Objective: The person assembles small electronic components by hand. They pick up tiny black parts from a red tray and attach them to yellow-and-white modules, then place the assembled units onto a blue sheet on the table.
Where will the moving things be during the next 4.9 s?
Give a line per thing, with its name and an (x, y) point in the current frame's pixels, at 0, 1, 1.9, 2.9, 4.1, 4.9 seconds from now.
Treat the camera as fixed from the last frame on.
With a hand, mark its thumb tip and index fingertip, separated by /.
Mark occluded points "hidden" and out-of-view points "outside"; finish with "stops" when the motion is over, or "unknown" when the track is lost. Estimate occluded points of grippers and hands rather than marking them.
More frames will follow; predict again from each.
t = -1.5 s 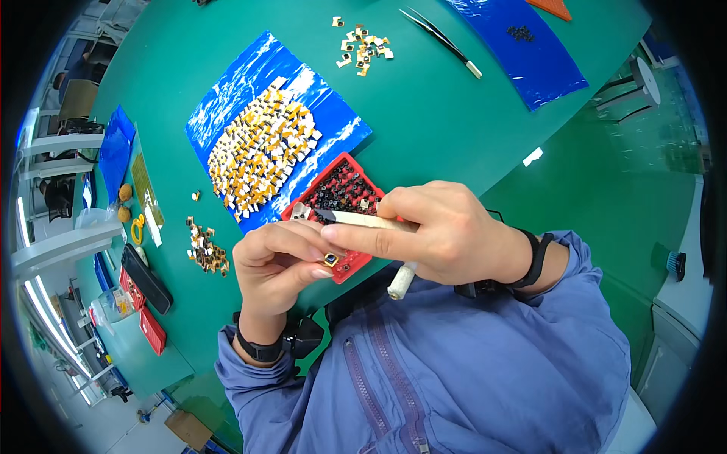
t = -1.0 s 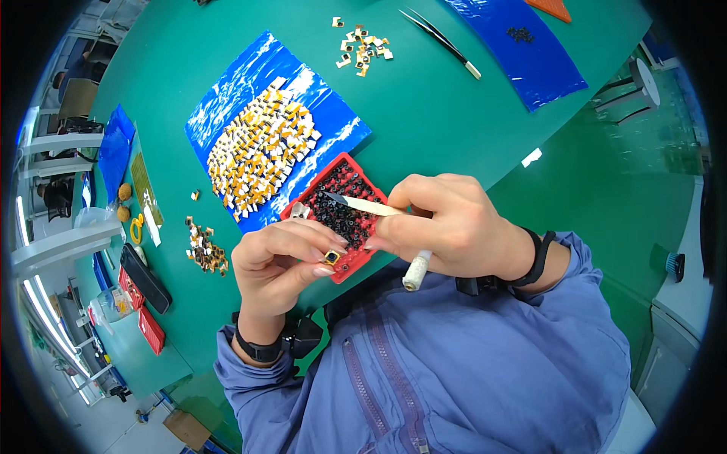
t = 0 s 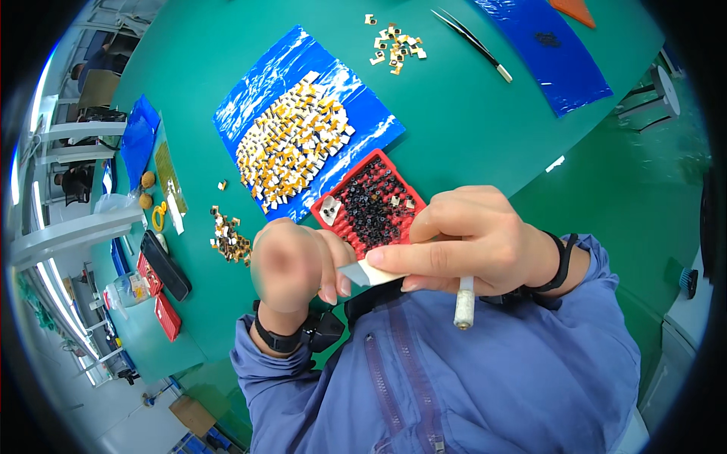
craft knife with cream handle: (384, 270) (388, 256) (389, 257) (392, 252) (389, 259) (429, 254)
white pen-shaped tool with taped tip: (466, 297) (439, 307) (441, 306) (445, 304) (437, 312) (498, 282)
yellow-and-white module: hidden hidden (314, 288) (311, 286) hidden (374, 289)
left hand: (296, 279)/(300, 269) (299, 275)/(305, 272) (300, 278)/(305, 273) (300, 274)/(302, 269) (296, 277)/(299, 270) (381, 305)/(372, 292)
right hand: (404, 286)/(382, 267) (387, 269)/(364, 274) (391, 279)/(364, 277) (390, 286)/(361, 272) (385, 290)/(354, 278) (443, 269)/(424, 243)

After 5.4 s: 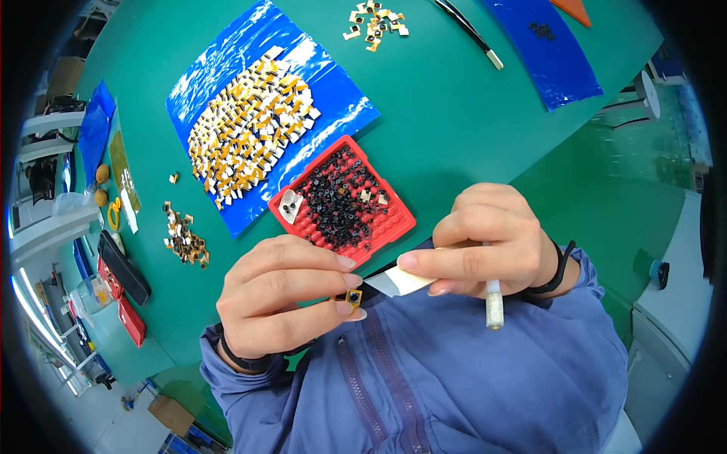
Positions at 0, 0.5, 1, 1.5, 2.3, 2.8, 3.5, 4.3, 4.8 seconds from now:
craft knife with cream handle: (413, 278) (413, 270) (402, 247) (394, 242) (378, 201) (364, 199) (396, 184) (481, 159) (499, 236)
white pen-shaped tool with taped tip: (494, 301) (491, 296) (478, 282) (447, 302) (423, 266) (414, 259) (445, 231) (518, 152) (364, 146)
yellow-and-white module: (353, 297) (354, 294) (354, 292) (353, 291) (338, 263) (348, 267) hidden hidden hidden
left hand: (363, 314)/(351, 306) (365, 312)/(351, 304) (359, 308)/(350, 298) (356, 308)/(346, 296) (340, 274)/(331, 274) (333, 281)/(341, 283) (239, 169)/(228, 170) (275, 160)/(263, 152) (178, 201)/(166, 196)
right hand: (428, 290)/(408, 265) (427, 285)/(407, 257) (419, 261)/(401, 236) (399, 265)/(354, 275) (392, 229)/(381, 226) (376, 230)/(383, 224) (394, 209)/(392, 193) (474, 116)/(454, 71) (372, 147)/(336, 121)

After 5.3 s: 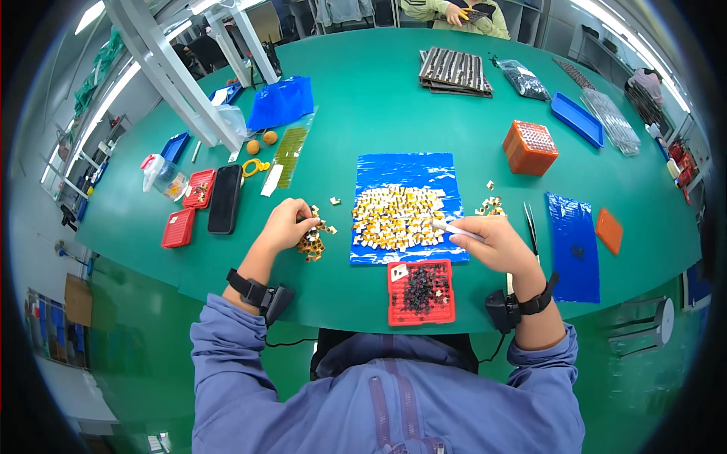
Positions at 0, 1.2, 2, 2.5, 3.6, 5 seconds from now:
white pen-shaped tool with taped tip: (460, 232) (453, 263) (443, 278) (435, 272) (438, 275) (448, 273)
left hand: (316, 222)/(306, 219) (315, 232)/(312, 228) (410, 271)/(418, 268) (406, 257)/(405, 254) (409, 270)/(405, 268) (414, 275)/(410, 272)
right hand: (455, 240)/(451, 231) (451, 273)/(444, 262) (447, 279)/(444, 282) (442, 270)/(443, 276) (435, 281)/(442, 277) (446, 275)/(447, 276)

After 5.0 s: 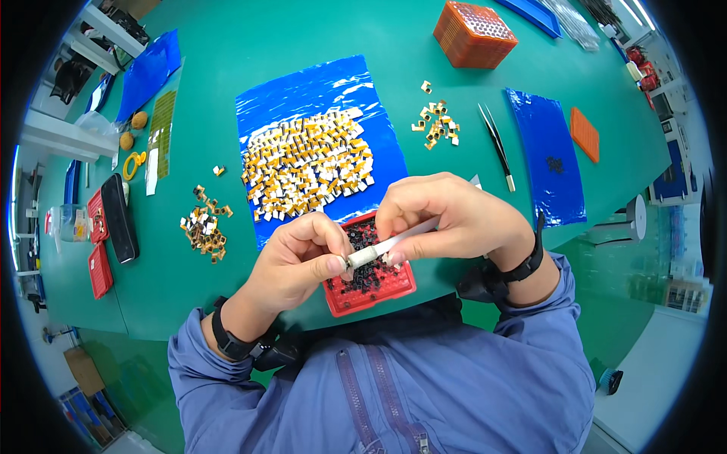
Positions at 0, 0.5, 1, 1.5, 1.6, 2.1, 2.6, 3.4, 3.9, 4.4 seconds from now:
white pen-shaped tool with taped tip: (392, 243) (406, 190) (400, 168) (401, 170) (401, 170) (401, 175) (405, 174) (410, 175) (409, 178) (408, 205)
yellow-and-white module: (345, 263) (362, 283) (367, 290) (360, 302) (360, 305) (336, 279) hidden hidden hidden hidden
left hand: (341, 260)/(335, 255) (354, 288)/(349, 281) (359, 296)/(358, 288) (354, 312)/(348, 297) (353, 314)/(344, 299) (326, 277)/(317, 270) (256, 222)/(251, 214) (200, 211)/(189, 205) (199, 199)/(191, 201) (202, 209)/(198, 191)
right hand: (389, 248)/(391, 244) (407, 206)/(413, 197) (407, 179)/(407, 176) (403, 176)/(406, 177) (403, 177)/(405, 177) (405, 178)/(405, 177) (412, 175)/(414, 177) (414, 176)/(414, 175) (413, 181)/(413, 179) (407, 220)/(409, 205)

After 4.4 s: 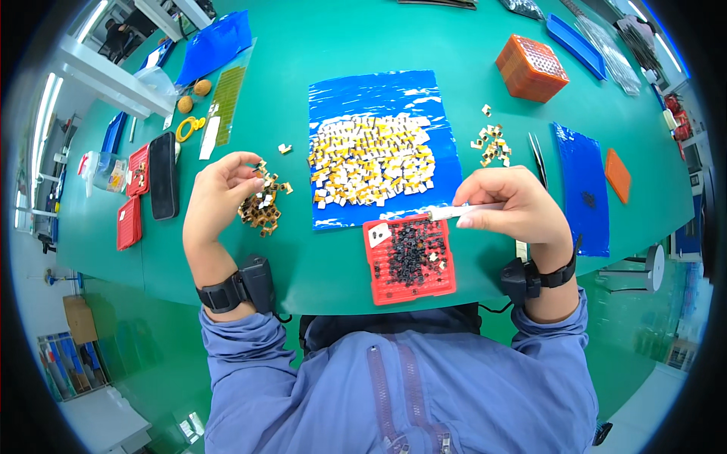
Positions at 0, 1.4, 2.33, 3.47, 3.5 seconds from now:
white pen-shaped tool with taped tip: (463, 210) (434, 235) stops
yellow-and-white module: (260, 173) (394, 242) stops
left hand: (259, 182)/(257, 164) (386, 235)/(384, 229) (387, 237)/(381, 233) stops
right hand: (460, 224)/(464, 211) (434, 250)/(434, 239) (431, 245)/(431, 237) (439, 247)/(443, 242) (440, 245)/(443, 241)

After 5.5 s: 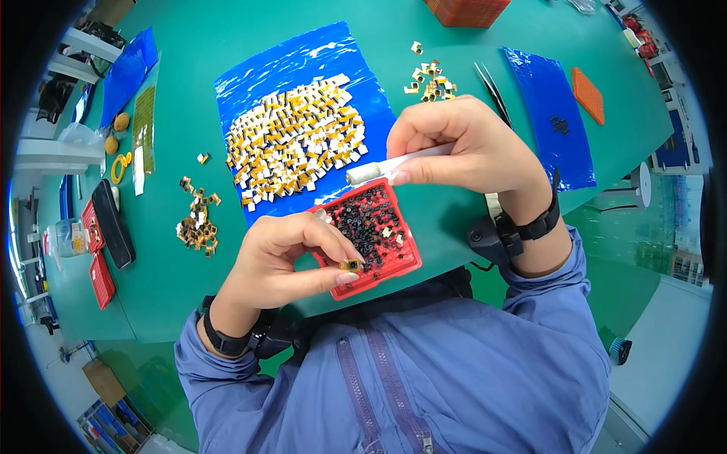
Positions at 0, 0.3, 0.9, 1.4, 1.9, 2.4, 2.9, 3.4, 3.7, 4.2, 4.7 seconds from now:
white pen-shaped tool with taped tip: (395, 165) (394, 165) (398, 162) (401, 159) (402, 156) (402, 155) (400, 164) (400, 162) (396, 185) (363, 208) (372, 200)
yellow-and-white module: (352, 266) (351, 267) (292, 220) hidden hidden hidden hidden hidden hidden hidden hidden
yellow-and-white module: hidden hidden hidden hidden hidden (194, 188) (184, 175) (194, 167) stops
yellow-and-white module: hidden hidden hidden hidden hidden hidden hidden hidden (233, 180) (314, 219) (320, 221)
left hand: (349, 280)/(339, 265) (347, 284)/(337, 269) (286, 221)/(276, 218) (254, 207)/(248, 200) (223, 185)/(213, 180) (193, 181)/(188, 177) (189, 171)/(182, 173) (190, 186)/(183, 183) (219, 184)/(220, 180) (296, 206)/(315, 203) (307, 214)/(307, 213)
right hand: (395, 179)/(397, 162) (395, 179)/(397, 162) (396, 180)/(402, 162) (398, 171)/(405, 159) (400, 166)/(405, 156) (399, 165)/(406, 158) (397, 174)/(404, 164) (397, 173)/(403, 163) (395, 204)/(395, 185) (367, 203)/(368, 211) (368, 210)/(371, 208)

